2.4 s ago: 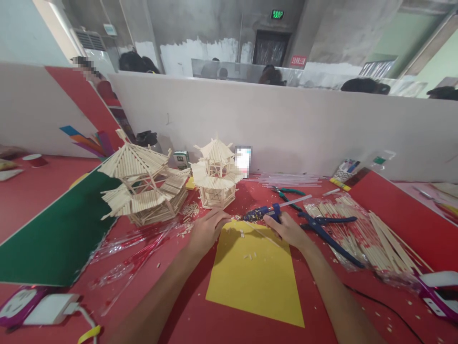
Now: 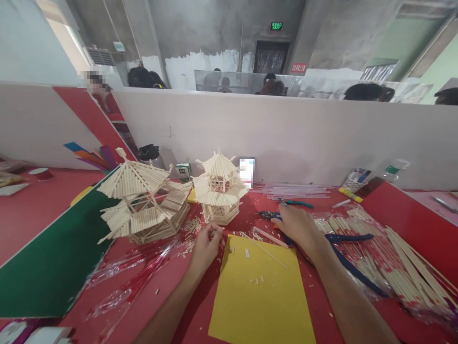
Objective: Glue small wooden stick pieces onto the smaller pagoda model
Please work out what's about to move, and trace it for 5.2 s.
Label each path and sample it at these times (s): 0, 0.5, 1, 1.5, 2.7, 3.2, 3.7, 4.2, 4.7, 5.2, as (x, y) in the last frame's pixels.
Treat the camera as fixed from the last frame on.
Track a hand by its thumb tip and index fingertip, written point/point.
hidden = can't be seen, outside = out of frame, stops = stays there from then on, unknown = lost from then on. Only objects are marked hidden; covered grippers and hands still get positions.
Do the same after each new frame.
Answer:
short wooden stick piece: (220, 228) (217, 227) hidden hidden (211, 227) (211, 227) (213, 224) (217, 223) hidden hidden
left hand: (224, 228)/(221, 236) (223, 228)/(222, 234) (223, 239)/(226, 244) (223, 238)/(226, 239) (221, 223)/(221, 230) (221, 222)/(224, 230) (223, 221)/(224, 229) (224, 223)/(226, 231) (218, 233)/(218, 231) (219, 226)/(218, 229)
right hand: (273, 221)/(279, 215) (228, 212)/(228, 213) (229, 214)/(227, 213) (231, 215)/(226, 216) (229, 215)/(228, 217) stops

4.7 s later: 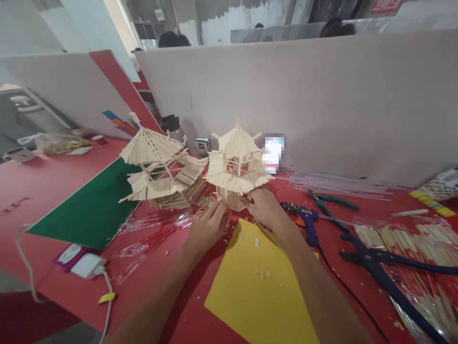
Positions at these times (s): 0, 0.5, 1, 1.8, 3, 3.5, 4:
left hand: (227, 215)/(228, 213) (229, 208)/(229, 210) (227, 209)/(231, 209) (228, 209)/(231, 209) (252, 281)/(247, 267) (252, 277)/(247, 269) (240, 255)/(241, 256)
right hand: (240, 198)/(242, 201) (241, 197)/(243, 201) (241, 196)/(243, 200) (241, 196)/(242, 200) (234, 233)/(223, 231) (222, 219)/(221, 225) (224, 223)/(218, 225)

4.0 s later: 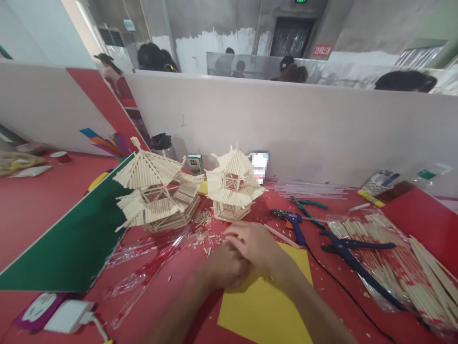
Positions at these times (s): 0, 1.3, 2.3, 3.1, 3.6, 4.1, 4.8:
short wooden stick piece: hidden (260, 232) (261, 233) (258, 239) (253, 240) (248, 236) (247, 235)
left hand: (247, 265)/(247, 266) (231, 221)/(232, 219) (231, 221)/(232, 219) (243, 239)/(244, 239) (251, 240)/(253, 238) (244, 238)/(244, 241) (244, 238)/(243, 239)
right hand: (232, 236)/(226, 240) (265, 235)/(261, 237) (265, 238)/(261, 242) (260, 245)/(257, 242) (253, 240)/(258, 240) (253, 241)/(250, 240) (252, 242)/(248, 238)

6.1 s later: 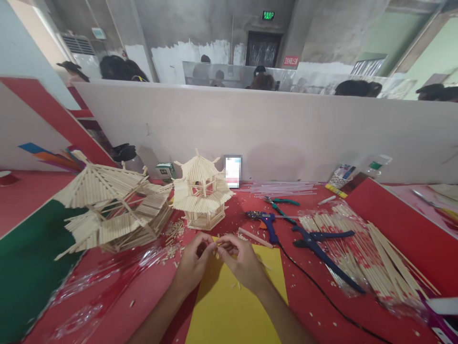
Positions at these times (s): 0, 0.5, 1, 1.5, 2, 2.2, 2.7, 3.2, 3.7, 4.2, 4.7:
left hand: (215, 245)/(213, 249) (216, 246)/(215, 251) (217, 246)/(217, 250) (209, 245)/(207, 256) (202, 230)/(200, 234) (201, 230)/(199, 234) (202, 228)/(200, 231) (202, 229)/(201, 230) (222, 250)/(227, 242) (216, 246)/(220, 248) (217, 248)/(216, 250)
right hand: (220, 250)/(215, 246) (218, 251)/(214, 243) (219, 251)/(219, 249) (220, 251)/(219, 245) (221, 251)/(219, 245) (223, 250)/(220, 244) (223, 250)/(221, 245) (223, 250)/(220, 244) (225, 247)/(226, 243) (229, 244)/(228, 240) (221, 250)/(219, 248)

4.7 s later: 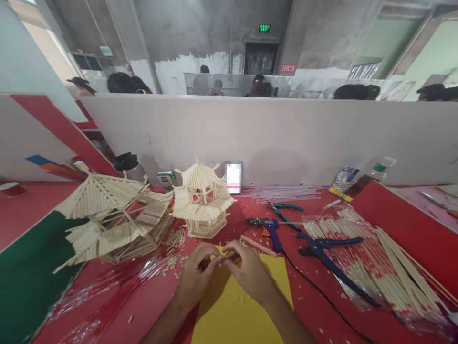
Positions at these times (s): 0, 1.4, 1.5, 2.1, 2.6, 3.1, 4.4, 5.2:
short wooden stick piece: (223, 255) (218, 253) (220, 254) (219, 253) (218, 253) (218, 253) (214, 252) (209, 249)
left hand: (219, 258)/(218, 260) (219, 256)/(219, 259) (219, 257)/(218, 261) (219, 255)/(217, 259) (218, 253)/(217, 257) (217, 254)/(216, 260) (215, 254)/(217, 254) (209, 251)/(210, 257)
right hand: (223, 260)/(221, 257) (222, 262)/(218, 255) (222, 261)/(218, 256) (222, 263)/(215, 256) (222, 262)/(215, 254) (221, 263)/(214, 257) (270, 231)/(276, 231) (257, 240)/(257, 236)

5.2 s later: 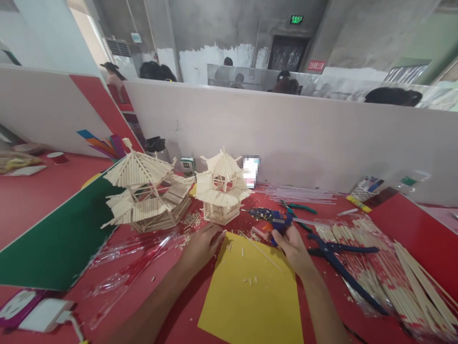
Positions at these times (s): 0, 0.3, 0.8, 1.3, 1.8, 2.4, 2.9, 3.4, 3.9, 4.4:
blue hot glue gun: (275, 219) (271, 221) (269, 222) (268, 222) (264, 226) (262, 228) (263, 228) (261, 230) stops
left hand: (224, 234)/(224, 239) (220, 232)/(223, 231) (219, 230)/(222, 226) (219, 229)/(220, 229) (225, 234)/(223, 241) stops
right hand: (272, 230)/(271, 227) (260, 231)/(259, 230) (259, 229)/(257, 226) (259, 229)/(256, 226) (257, 231)/(258, 242) (256, 233)/(255, 241) (256, 234)/(257, 244) stops

